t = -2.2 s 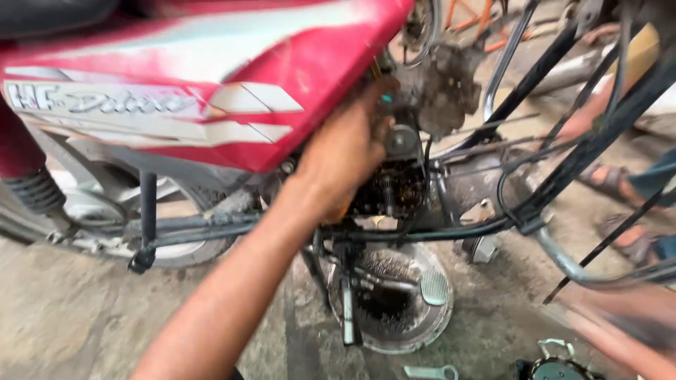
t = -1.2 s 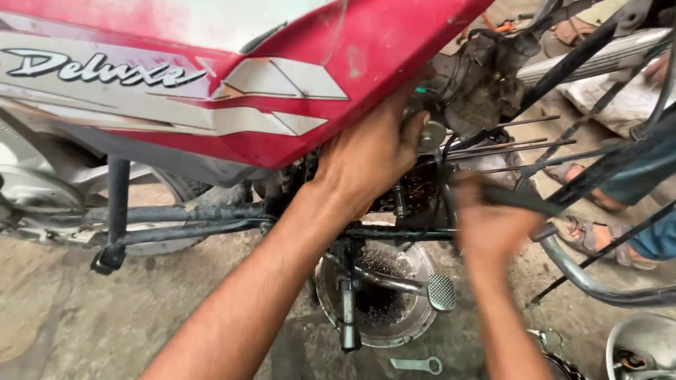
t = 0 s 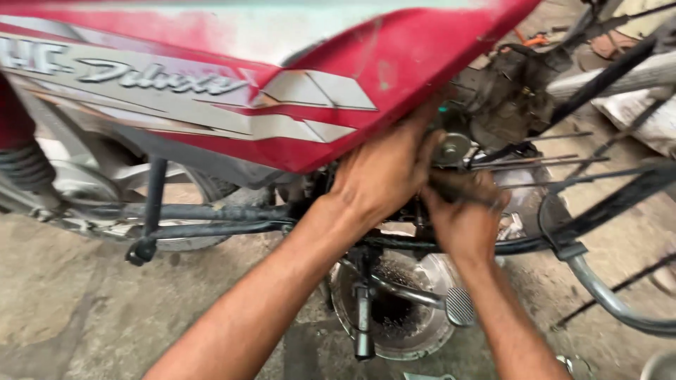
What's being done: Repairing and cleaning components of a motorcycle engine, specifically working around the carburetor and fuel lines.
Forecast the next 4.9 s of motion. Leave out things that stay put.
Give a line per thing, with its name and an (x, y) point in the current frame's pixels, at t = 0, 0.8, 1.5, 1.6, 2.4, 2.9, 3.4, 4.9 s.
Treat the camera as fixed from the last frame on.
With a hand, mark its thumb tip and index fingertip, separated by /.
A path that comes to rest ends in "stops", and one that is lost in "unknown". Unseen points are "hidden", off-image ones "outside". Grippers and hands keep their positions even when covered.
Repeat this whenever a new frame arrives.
black-handled paintbrush: (456, 188) (435, 204) (405, 240) (413, 239) (385, 270) (378, 254) (412, 245) (398, 241)
right hand: (419, 192)/(429, 186) (420, 184)/(429, 189) (412, 228)/(396, 221) (400, 227)/(393, 215) (392, 248)/(367, 230) (389, 243)/(387, 221) (399, 234)/(406, 223) (373, 234)/(376, 226)

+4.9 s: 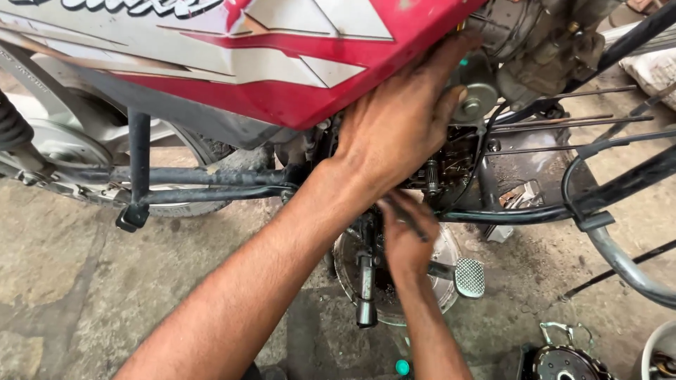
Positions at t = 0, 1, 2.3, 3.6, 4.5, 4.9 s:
black-handled paintbrush: (404, 215) (407, 205) (395, 198) hidden (398, 216) (417, 242)
left hand: (458, 95)/(476, 36) (465, 59)/outside (496, 69)/outside (504, 75)/(535, 7) (494, 75)/(523, 10) (514, 62)/outside
right hand: (378, 207)/(380, 199) (377, 187)/(390, 178) (348, 210)/(356, 200) (333, 199)/(351, 178) (349, 212)/(357, 215) (375, 236)/(368, 229)

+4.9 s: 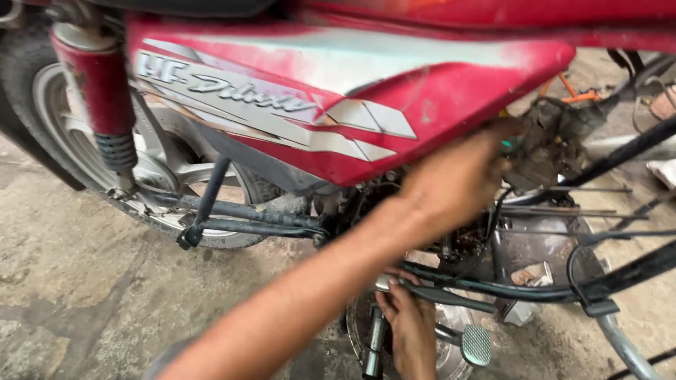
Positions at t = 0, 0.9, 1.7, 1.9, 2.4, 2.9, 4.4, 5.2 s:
black-handled paintbrush: (431, 294) (382, 217) (399, 229) (403, 222) (389, 226) (403, 229) (491, 332) (397, 348)
clear plastic bottle with green label: hidden (523, 247) (511, 251) (511, 245) (510, 231) hidden (505, 245) hidden
left hand: (515, 160)/(533, 117) (563, 154)/(563, 137) (525, 123)/(527, 114) (518, 121)/(523, 113) (541, 130)/(546, 126) (540, 141)/(545, 137) (559, 137)/(565, 120) (505, 164)/(503, 155)
right hand: (393, 283)/(387, 276) (367, 207)/(380, 198) (369, 218)/(382, 217) (379, 215)/(387, 214) (365, 214)/(378, 204) (376, 220)/(385, 212) (439, 305)/(444, 298) (395, 337)/(395, 324)

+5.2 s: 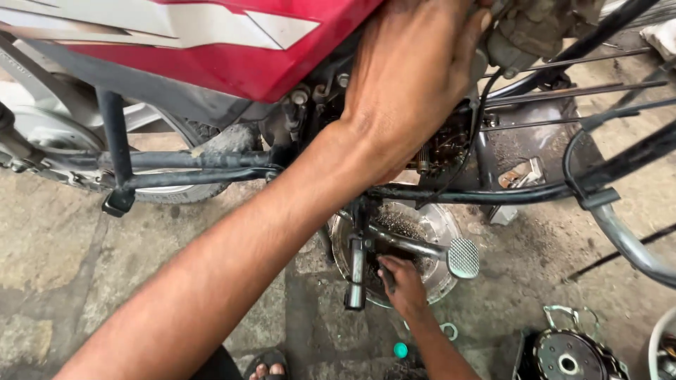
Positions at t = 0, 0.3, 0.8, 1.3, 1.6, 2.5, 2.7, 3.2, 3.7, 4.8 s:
black-handled paintbrush: (387, 277) (466, 280) (565, 210) (497, 209) (505, 187) (506, 144) (488, 143) (487, 138) (530, 177) (577, 162)
clear plastic bottle with green label: hidden hidden hidden hidden (419, 155) (417, 165) (414, 173) (419, 183) (422, 160) (409, 147)
left hand: (484, 16)/(481, 3) (478, 20)/(485, 1) (446, 58)/(488, 12) (463, 48)/(484, 10) (447, 56)/(475, 20) (446, 81)/(498, 12) (450, 95)/(515, 3) (446, 111)/(519, 5) (451, 83)/(483, 27) (440, 55)/outside
right hand: (384, 266)/(383, 253) (442, 264)/(440, 261) (552, 179)/(561, 158) (457, 192)/(463, 172) (458, 171)/(467, 150) (466, 122)/(468, 107) (460, 118)/(447, 122) (471, 118)/(458, 106) (485, 164)/(493, 145) (533, 130)/(551, 118)

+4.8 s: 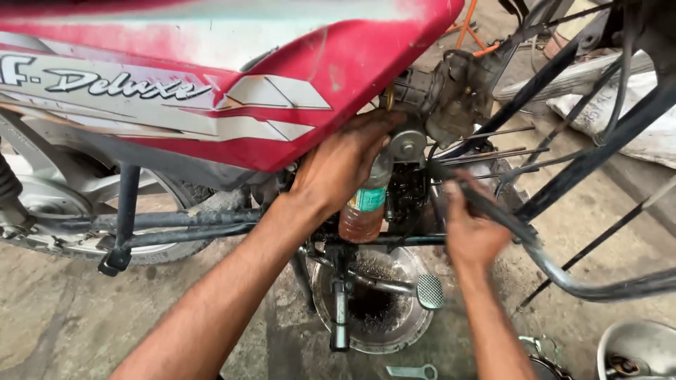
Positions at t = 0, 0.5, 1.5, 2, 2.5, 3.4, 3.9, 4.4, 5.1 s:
black-handled paintbrush: (481, 203) (424, 197) (481, 181) (454, 185) (459, 183) (469, 166) (449, 201) (427, 220) (431, 229)
left hand: (383, 139)/(401, 107) (375, 138)/(393, 107) (364, 144)/(395, 110) (363, 147)/(394, 108) (378, 141)/(402, 115) (377, 140)/(398, 116) (376, 142)/(396, 118) stops
right hand: (450, 182)/(461, 174) (402, 185)/(409, 170) (439, 172)/(438, 195) (434, 175)/(441, 168) (423, 176)/(434, 172) (421, 184)/(433, 178) (417, 210)/(427, 197) (409, 222)/(414, 211) (411, 231)/(413, 218)

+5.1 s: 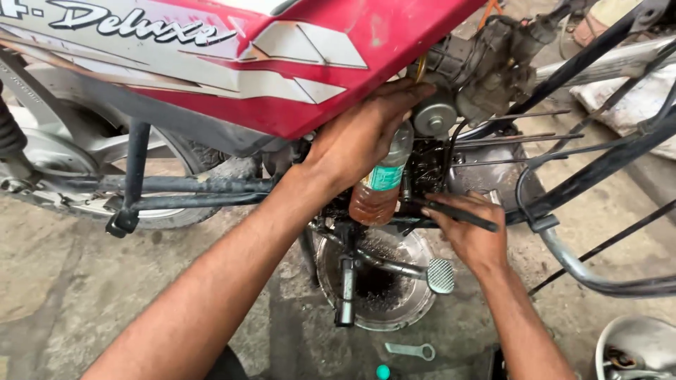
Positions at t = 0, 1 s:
black-handled paintbrush: (449, 211) (484, 202)
right hand: (427, 212)/(430, 199) (452, 190)/(467, 174)

